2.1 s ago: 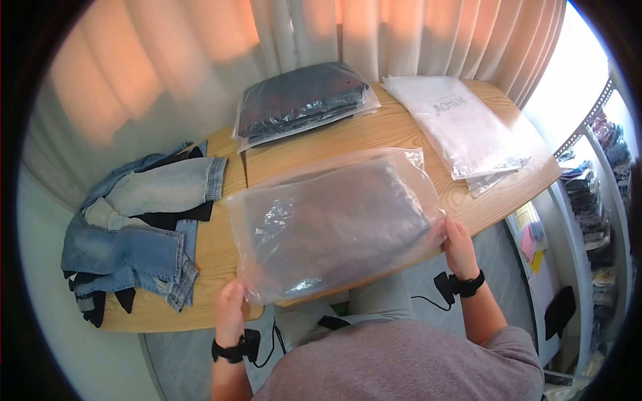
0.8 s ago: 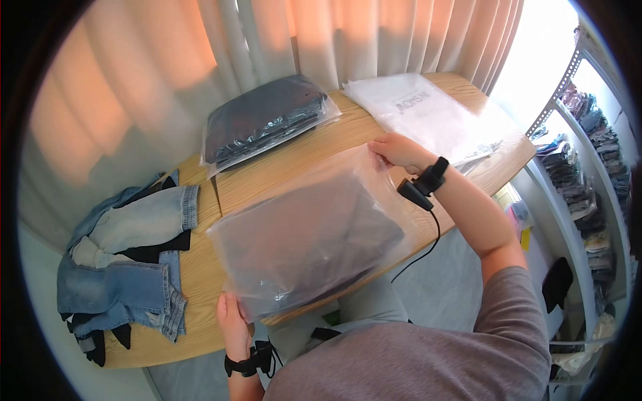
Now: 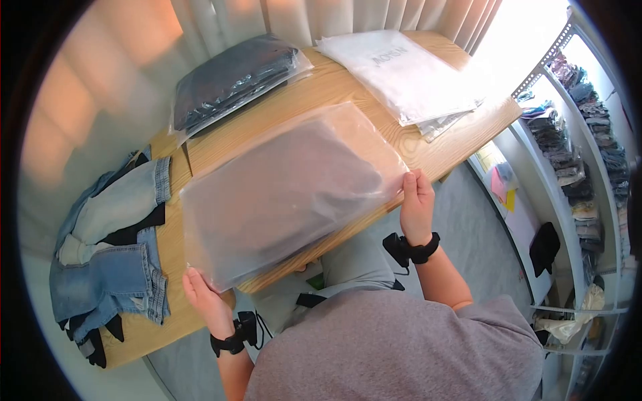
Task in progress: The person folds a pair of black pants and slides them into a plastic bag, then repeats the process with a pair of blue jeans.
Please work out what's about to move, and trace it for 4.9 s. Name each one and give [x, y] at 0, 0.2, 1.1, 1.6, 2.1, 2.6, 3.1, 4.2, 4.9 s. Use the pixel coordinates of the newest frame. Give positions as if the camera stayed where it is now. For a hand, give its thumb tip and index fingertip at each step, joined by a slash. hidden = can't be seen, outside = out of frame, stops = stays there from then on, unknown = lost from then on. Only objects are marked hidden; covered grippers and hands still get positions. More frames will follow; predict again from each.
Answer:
black pants in a translucent plastic bag: [289, 195] [282, 199] [272, 200] [270, 199] [270, 199] [270, 199] [270, 199] [270, 204] [267, 193]
left hand: [190, 267]/[203, 275] [192, 266]/[204, 275] [201, 265]/[188, 244] [265, 248]/[258, 202] [265, 246]/[261, 203] [237, 252]/[240, 198] [236, 247]/[243, 197] [173, 188]/[177, 192] [170, 186]/[175, 190]
right hand: [408, 174]/[398, 183] [393, 173]/[389, 186] [289, 228]/[274, 201] [308, 218]/[288, 191] [309, 217]/[291, 191] [346, 203]/[304, 178] [351, 206]/[304, 180] [174, 192]/[181, 187] [251, 126]/[258, 121]

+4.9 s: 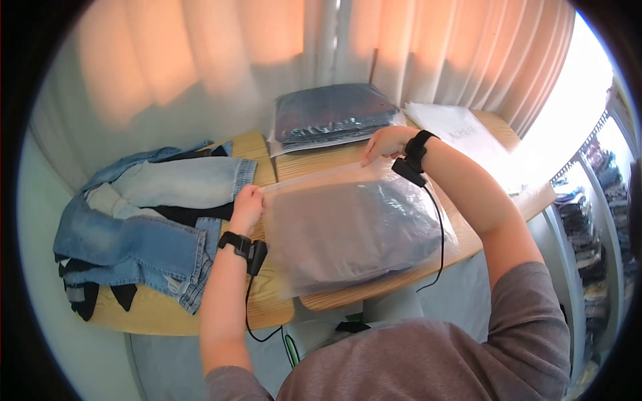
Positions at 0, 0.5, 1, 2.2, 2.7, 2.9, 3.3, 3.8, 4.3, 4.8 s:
black pants in a translucent plastic bag: [353, 227] [356, 227] [362, 231] [373, 234] [371, 232] [386, 224] [354, 182] [354, 175] [366, 226] [363, 226]
left hand: [261, 188]/[264, 195] [263, 191]/[265, 199] [258, 277]/[264, 275] [328, 297]/[334, 261] [303, 286]/[321, 258] [296, 267]/[304, 242] [245, 157]/[266, 157] [287, 206]/[277, 187] [304, 252]/[299, 250] [338, 229]/[327, 192]
right hand: [364, 166]/[368, 164] [427, 163]/[428, 160] [463, 232]/[456, 233] [400, 265]/[398, 243] [450, 248]/[440, 232] [480, 232]/[456, 215] [420, 202]/[416, 173] [431, 190]/[425, 173] [438, 242]/[432, 227] [417, 255]/[408, 226]

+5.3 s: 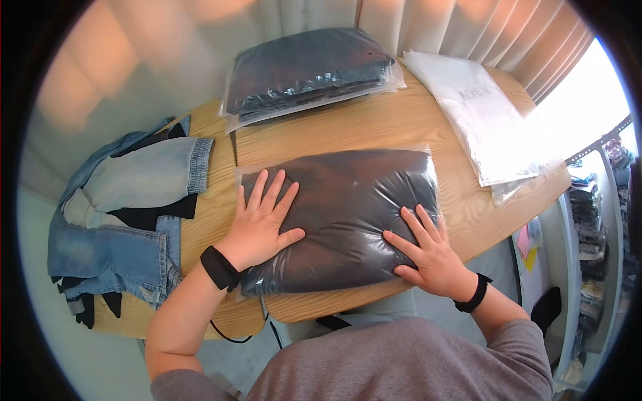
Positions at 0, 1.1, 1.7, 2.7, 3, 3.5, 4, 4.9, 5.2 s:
black pants in a translucent plastic bag: [339, 221] [343, 222] [297, 40] stops
blue jeans with striped inner waistband: [95, 251] [95, 251] [95, 251] [95, 251] [95, 251] [89, 247] [93, 234] [146, 239] [146, 235]
left hand: [303, 234]/[293, 187] [254, 276]/[250, 251] [188, 76]/[186, 66] [157, 119]/[140, 117] [88, 230]/[86, 233] [92, 257]/[103, 259] [108, 243]/[107, 248] [118, 311]/[124, 309] [115, 302]/[121, 299]
right hand: [396, 271]/[389, 237] [437, 259]/[434, 230] [411, 32]/[404, 27] [347, 101]/[344, 92] [358, 153]/[356, 147] [382, 153]/[379, 150] [388, 149]/[376, 148] stops

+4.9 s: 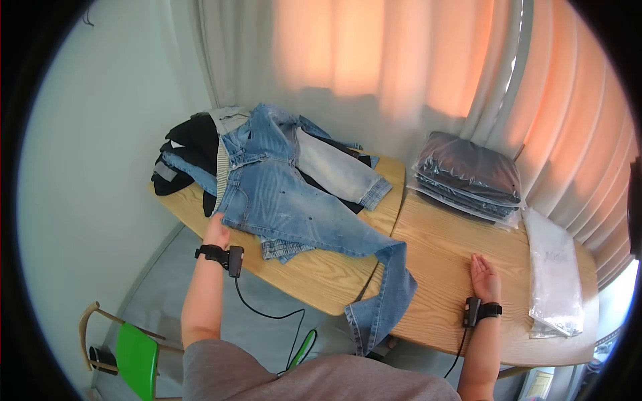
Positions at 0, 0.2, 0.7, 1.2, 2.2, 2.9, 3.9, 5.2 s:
blue jeans with striped inner waistband: [286, 200] [283, 198] [315, 187] outside outside hidden hidden outside
left hand: [221, 212]/[223, 216] [218, 206]/[222, 210] [286, 113]/[295, 108] outside unknown
right hand: [488, 261]/[481, 255] [488, 260]/[482, 256] [487, 260]/[483, 253] [408, 246]/[390, 208] unknown

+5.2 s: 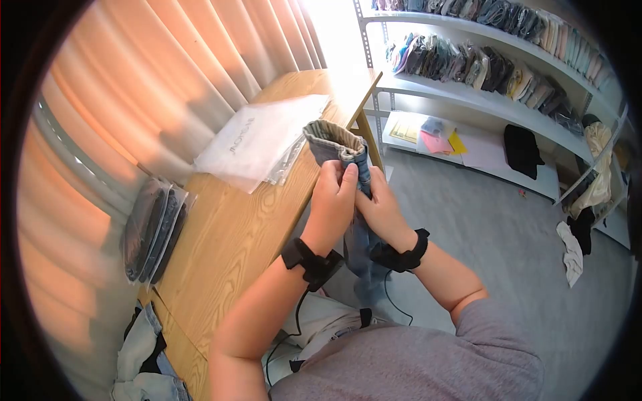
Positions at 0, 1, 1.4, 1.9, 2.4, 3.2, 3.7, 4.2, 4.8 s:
blue jeans with striped inner waistband: [359, 226] [375, 197] [348, 185] [278, 214] [199, 283] [234, 290] [201, 305] [200, 308] [211, 309]
left hand: [353, 169]/[347, 166] [329, 163]/[322, 146] [313, 145]/[305, 128] [161, 174]/[155, 152] [61, 314]/[55, 304] [168, 400]/outside outside [157, 388]/[159, 389] [169, 338]/[166, 334]
right hand: [354, 185]/[355, 170] [418, 240]/[419, 223] [381, 257]/[386, 243] [389, 264]/[393, 259] [384, 237]/[386, 232] [256, 135]/[255, 133] [257, 148]/[275, 146] [280, 116]/[292, 114] [213, 239]/[210, 235]

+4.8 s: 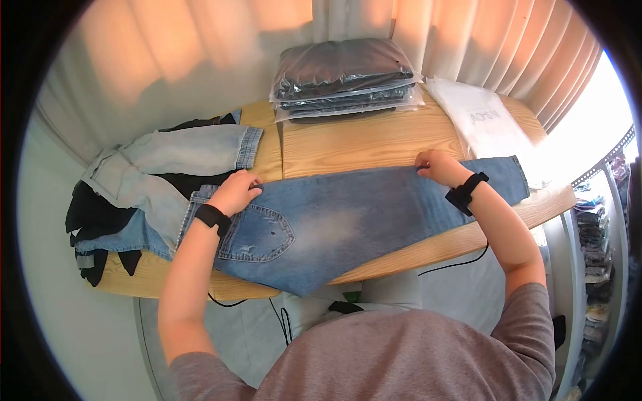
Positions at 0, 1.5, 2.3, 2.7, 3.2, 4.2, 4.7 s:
blue jeans with striped inner waistband: [346, 221] [323, 221] [323, 221] [319, 222] [321, 212] [361, 207] [365, 211]
left hand: [258, 193]/[257, 185] [304, 280]/[295, 253] [246, 276]/[260, 254] [229, 272]/[235, 257] [239, 247]/[231, 248] [307, 258]/[303, 222] [306, 258]/[301, 222]
right hand: [420, 173]/[418, 166] [328, 280]/[313, 255] [324, 279]/[311, 253] [346, 260]/[337, 239] [345, 222]/[349, 222] [417, 217]/[422, 219] [519, 184]/[514, 189]

